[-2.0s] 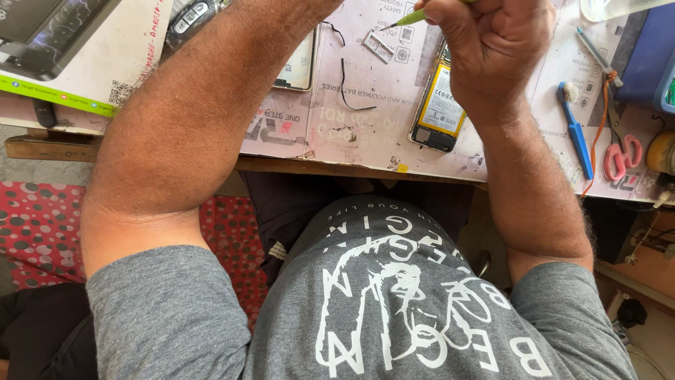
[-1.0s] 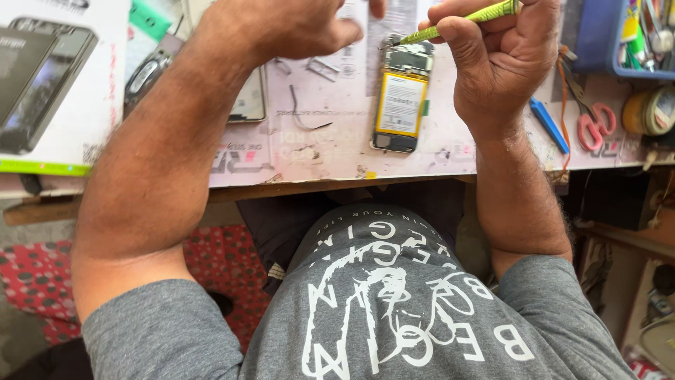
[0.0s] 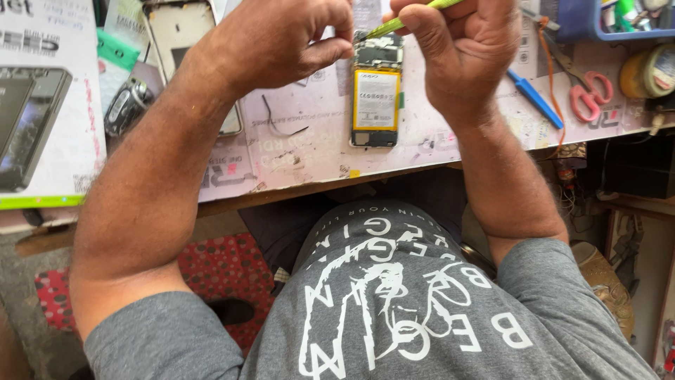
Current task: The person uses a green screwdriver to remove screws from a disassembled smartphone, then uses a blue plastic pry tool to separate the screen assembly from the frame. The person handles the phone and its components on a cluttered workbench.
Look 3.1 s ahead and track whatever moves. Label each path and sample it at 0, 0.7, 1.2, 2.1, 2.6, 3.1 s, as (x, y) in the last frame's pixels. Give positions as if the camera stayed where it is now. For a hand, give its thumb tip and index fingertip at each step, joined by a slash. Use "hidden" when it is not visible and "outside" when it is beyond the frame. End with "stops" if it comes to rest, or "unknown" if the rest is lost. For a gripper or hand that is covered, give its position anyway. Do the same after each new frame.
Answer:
green screwdriver: (422, 13) outside (451, 1) (460, 18) (465, 24) (466, 23)
left hand: (348, 53)/(342, 42) (364, 39)/(352, 33) (354, 30)/(352, 25) (368, 59)/(351, 46) (374, 62)/(352, 50) (377, 63)/(354, 49)
right hand: (413, 13)/outside (430, 4)/outside (449, 5)/outside (445, 27)/outside (444, 34)/outside (442, 34)/outside

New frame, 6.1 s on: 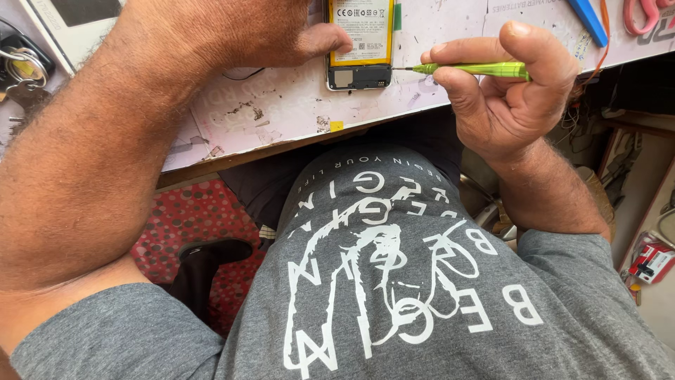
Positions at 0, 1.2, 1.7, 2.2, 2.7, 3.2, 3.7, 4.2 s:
green screwdriver: (469, 70) (445, 73) (447, 67) stops
right hand: (443, 80)/(515, 34) (413, 85)/(449, 40) (424, 80)/(444, 38) (423, 85)/(437, 44) (453, 81)/(447, 53) (440, 78)/(457, 41) (432, 85)/(454, 43) (437, 75)/(458, 35)

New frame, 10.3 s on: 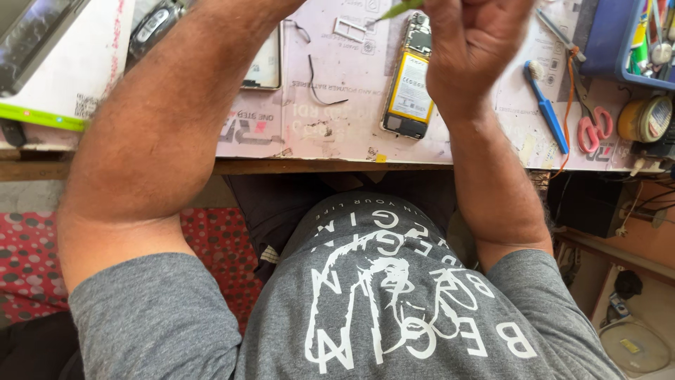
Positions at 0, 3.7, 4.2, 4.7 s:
green screwdriver: (413, 4) hidden (488, 136) (455, 137)

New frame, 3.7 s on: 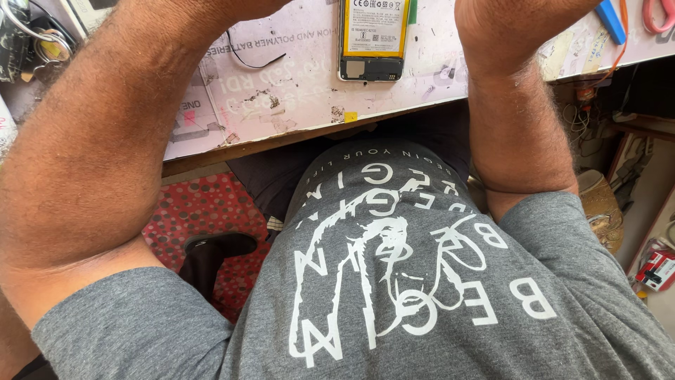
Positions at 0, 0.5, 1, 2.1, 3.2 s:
green screwdriver: hidden (507, 65) (463, 71) (439, 70) (448, 73)
opened smartphone with yellow battery: (376, 19) (376, 19) hidden (357, 10) (362, 7)

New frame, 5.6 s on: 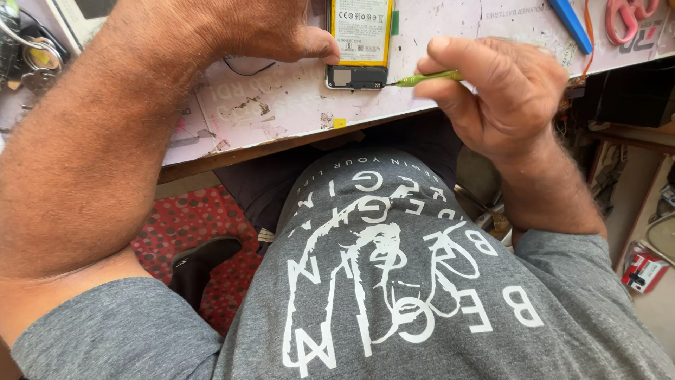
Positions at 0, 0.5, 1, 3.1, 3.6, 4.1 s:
green screwdriver: (436, 77) (414, 88) (415, 91) hidden outside outside
opened smartphone with yellow battery: hidden hidden hidden (370, 4) outside outside
right hand: (417, 86)/(435, 47) (406, 102)/(417, 65) (413, 101)/(427, 68) outside (316, 44)/outside (318, 27)/outside

